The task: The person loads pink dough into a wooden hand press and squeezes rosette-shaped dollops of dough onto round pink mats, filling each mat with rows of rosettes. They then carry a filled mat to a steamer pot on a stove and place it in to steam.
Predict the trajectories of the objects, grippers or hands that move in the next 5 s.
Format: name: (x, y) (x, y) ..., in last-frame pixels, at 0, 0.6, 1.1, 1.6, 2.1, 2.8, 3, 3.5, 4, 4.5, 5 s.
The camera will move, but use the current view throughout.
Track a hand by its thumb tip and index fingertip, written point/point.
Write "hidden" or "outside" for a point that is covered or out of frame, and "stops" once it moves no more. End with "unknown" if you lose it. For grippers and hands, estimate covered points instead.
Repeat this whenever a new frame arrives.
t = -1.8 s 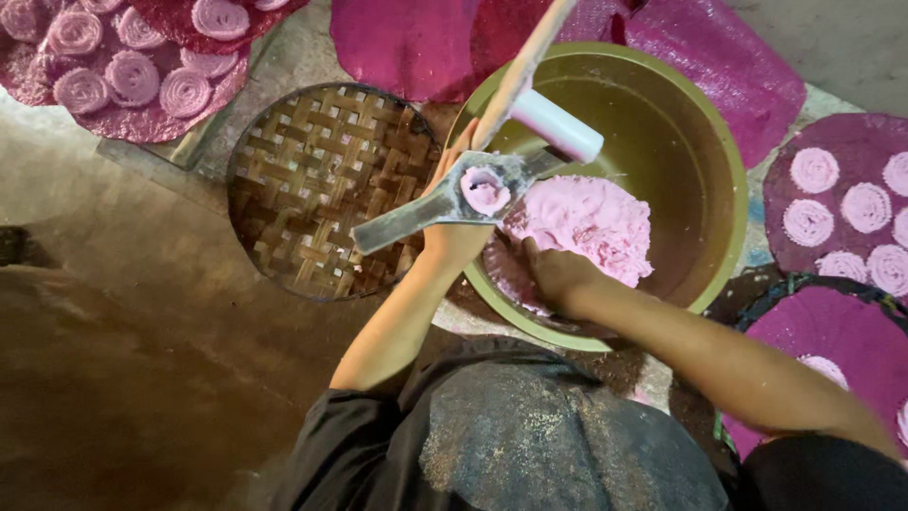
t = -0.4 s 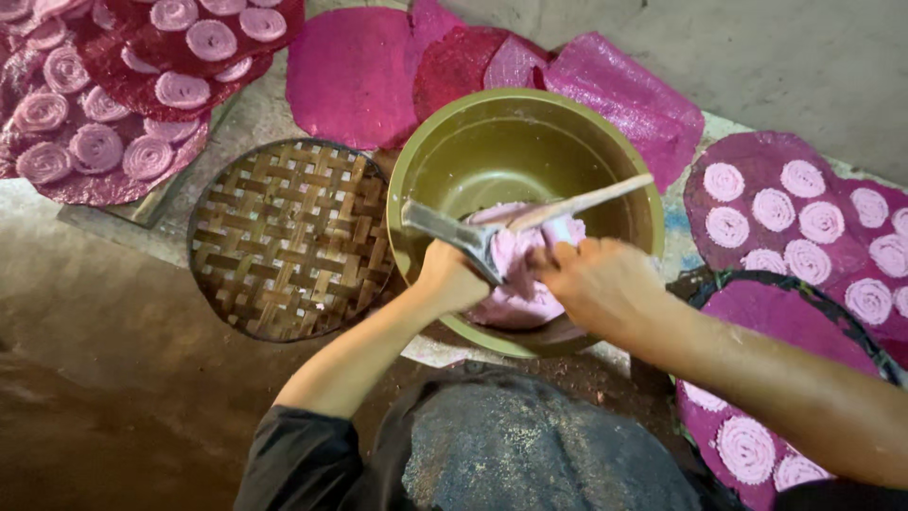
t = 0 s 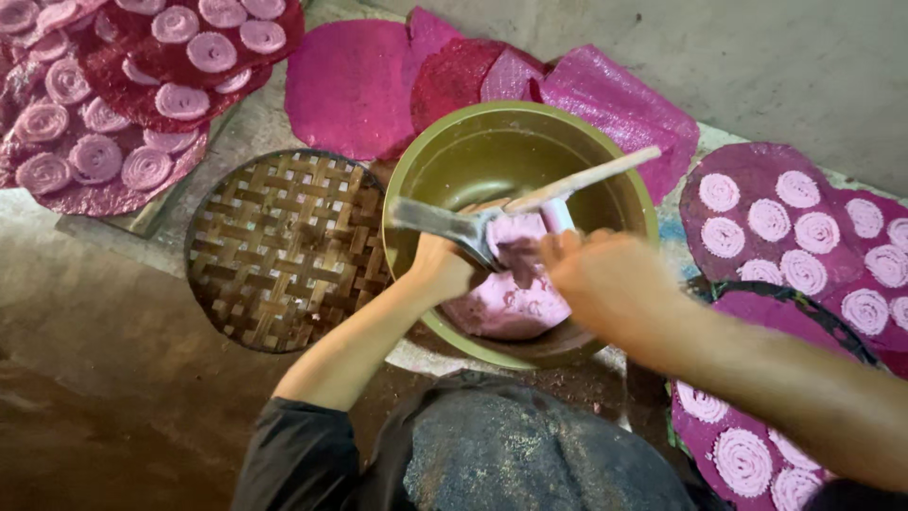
wooden hand dough press: (497, 230) (506, 223) (492, 215) (487, 219) (457, 187) (423, 135) (447, 144) (520, 279) (579, 308) outside outside
thin dough knife: (522, 253) (529, 241) (544, 228) (530, 241) (496, 176) (490, 258) (526, 318) stops
round pink mat with rosettes: (759, 397) (759, 397) (759, 397) (759, 397) (759, 397) (759, 397) (759, 397) (759, 397) (759, 397) (771, 423) (785, 436)
black plastic lattice tray: (773, 397) (773, 397) (773, 397) (773, 397) (773, 397) (773, 397) (773, 397) (773, 397) (773, 397) (797, 435) (795, 432)
left hand: (506, 263)/(505, 205) (511, 246)/(520, 202) (496, 244)/(504, 215) (495, 253)/(488, 200) (468, 202)/(453, 158) (440, 159)/(403, 106) (455, 187)/(461, 181) (508, 301)/(512, 265) (583, 341)/(601, 302) (761, 335)/(741, 290) (682, 370)/(661, 340)
right hand: (570, 272)/(564, 255) (568, 258)/(558, 246) (633, 258)/(607, 233) (629, 276)/(600, 246) (555, 230)/(549, 194) (512, 283)/(499, 249) (513, 250)/(505, 212) (578, 294)/(575, 245) (648, 408)/(637, 292) outside outside

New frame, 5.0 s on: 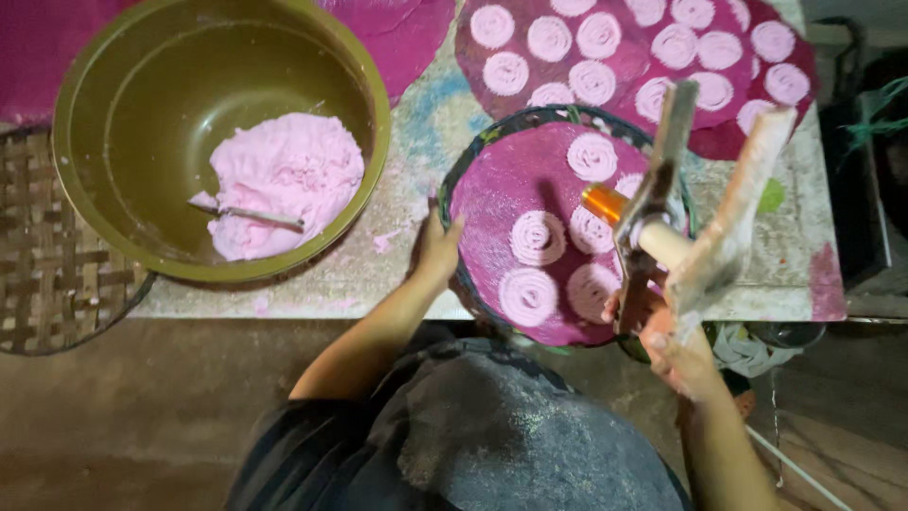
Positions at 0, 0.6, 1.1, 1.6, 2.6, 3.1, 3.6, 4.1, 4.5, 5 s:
wooden hand dough press: (674, 241) (536, 256) (523, 216) (526, 206) (511, 198) (538, 165) (564, 155) (494, 166) (492, 215) (540, 247)
round pink mat with rosettes: (556, 234) (546, 205) stops
black plastic lattice tray: (565, 227) (552, 208) stops
left hand: (467, 210)/(451, 189) (422, 167)/(474, 126) (415, 127)/(441, 121) (404, 95)/(432, 98) (397, 90)/(426, 93) (419, 42)/(447, 61) (443, 29)/(485, 57) (362, 41)/(403, 50) (333, 109)/(400, 70) (438, 93)/(469, 135)
right hand: (656, 338)/(634, 279) (624, 296)/(571, 320) (592, 247)/(559, 267) (596, 243)/(569, 282) (575, 237)/(558, 288) (595, 210)/(567, 230) (626, 197)/(596, 208) (562, 199)/(536, 240) (572, 254)/(548, 304) (615, 288)/(570, 319)

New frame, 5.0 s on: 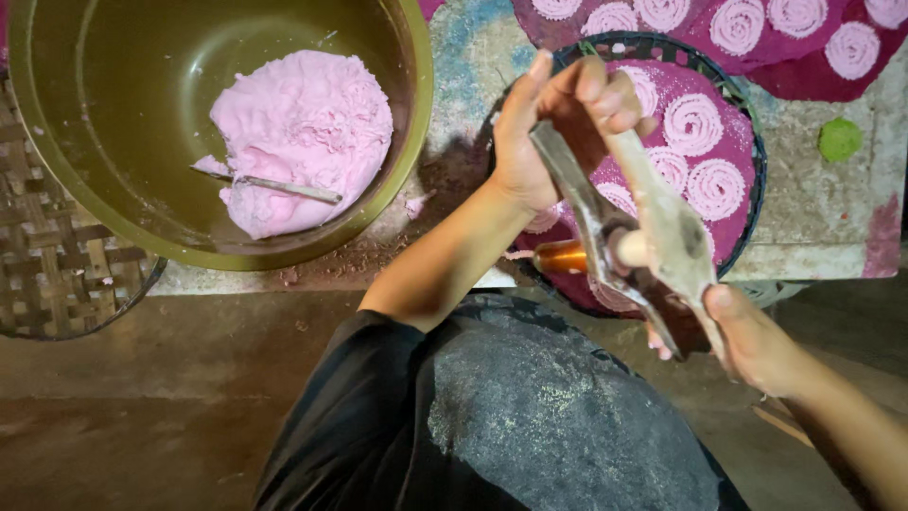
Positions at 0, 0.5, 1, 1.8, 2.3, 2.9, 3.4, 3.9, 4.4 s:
wooden hand dough press: (641, 244) (701, 299) (683, 215) (709, 221) (654, 201) (660, 108) (690, 88) (683, 127) (760, 158)
left hand: (536, 53)/(574, 112) (537, 102)/(580, 102) (570, 198)/(584, 170) (523, 176)/(538, 177) (572, 69)/(654, 63) outside outside (590, 147)/(607, 114) (573, 193)/(589, 180)
right hand: (721, 290)/(645, 306) (791, 357)/(692, 327) (741, 270)/(669, 259) (748, 293)/(684, 262) (696, 239)/(643, 262) (693, 149)/(683, 207) (738, 128)/(716, 192) (737, 176)/(695, 212) (796, 237)/(723, 198)

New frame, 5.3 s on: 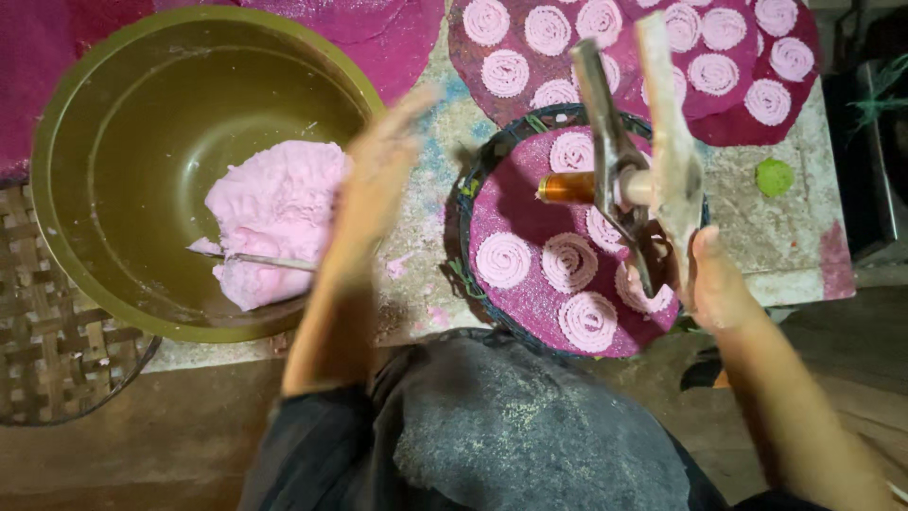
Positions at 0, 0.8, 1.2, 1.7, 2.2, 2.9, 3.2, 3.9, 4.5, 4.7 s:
wooden hand dough press: (645, 185) (599, 154) (591, 144) (598, 140) (595, 140) (602, 160) (652, 135) (681, 154) (773, 253) (803, 267)
left hand: (420, 142)/(432, 97) (504, 69)/(523, 92) (484, 58)/(509, 82) (483, 46)/(507, 72) (478, 38)/(510, 63) (493, 52)/(516, 76) outside/(594, 20) (575, 161)/(579, 149) (529, 181)/(554, 166) (521, 175)/(547, 156)
right hand: (717, 231)/(642, 214) (655, 200)/(652, 247) (647, 189)/(646, 244) (653, 187)/(654, 243) (647, 183)/(644, 241) (650, 191)/(654, 246) (689, 175)/(680, 215) (702, 196)/(671, 224) (780, 306)/(724, 266) (807, 314)/(752, 276)

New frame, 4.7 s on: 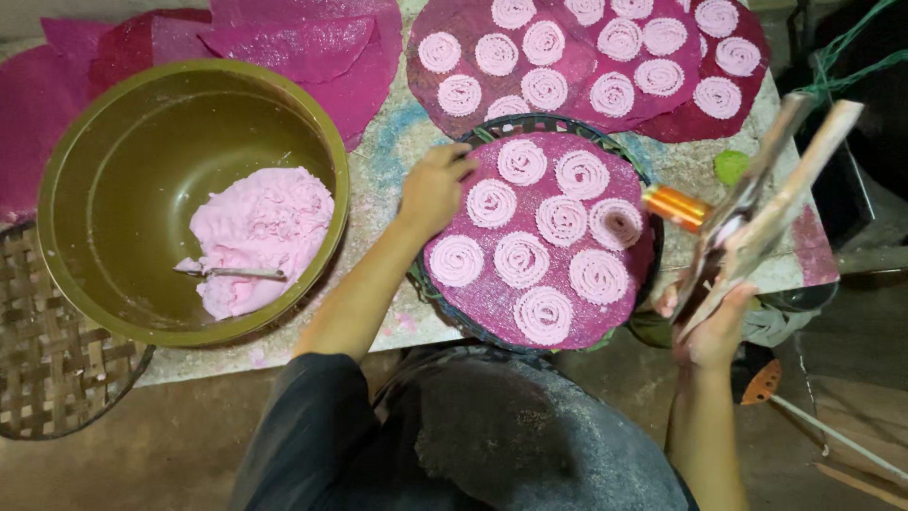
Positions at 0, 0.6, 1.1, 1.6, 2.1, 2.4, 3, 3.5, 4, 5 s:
wooden hand dough press: (731, 234) (704, 244) (748, 258) (748, 258) (748, 258) (748, 258) (697, 234) (697, 210) (387, 112) (353, 142)
round pink mat with rosettes: (539, 238) (539, 238) (542, 234) (528, 234) (656, 136) (718, 108) (691, 122) stops
left hand: (462, 176)/(484, 156) (452, 207)/(440, 194) (452, 198)/(446, 197) (453, 211)/(441, 190) (617, 72)/(610, 48) (723, 19)/(705, 4) (468, 175)/(470, 159) (393, 316)/(397, 294) (249, 411)/(246, 387) (649, 421)/(662, 406)
right hand: (762, 289)/(709, 259) (682, 276)/(727, 279) (648, 182)/(656, 172) (624, 187)/(636, 183) (838, 79)/(828, 78) (898, 13)/(893, 20) (675, 281)/(722, 251) (680, 282)/(711, 251) (354, 151)/(371, 133) (679, 456)/(684, 431)

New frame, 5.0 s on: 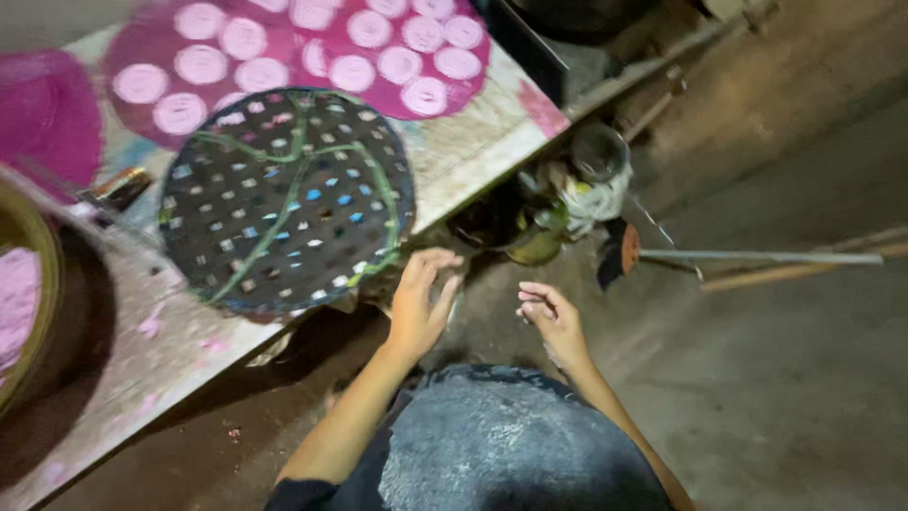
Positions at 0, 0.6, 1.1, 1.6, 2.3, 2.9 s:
left hand: (453, 280)/(453, 260) (483, 154)/(475, 131) (474, 141)/(461, 125) (554, 120)/(539, 106) (590, 108)/(578, 93) (593, 89)/(583, 73)
right hand: (524, 308)/(522, 287) outside outside outside outside outside

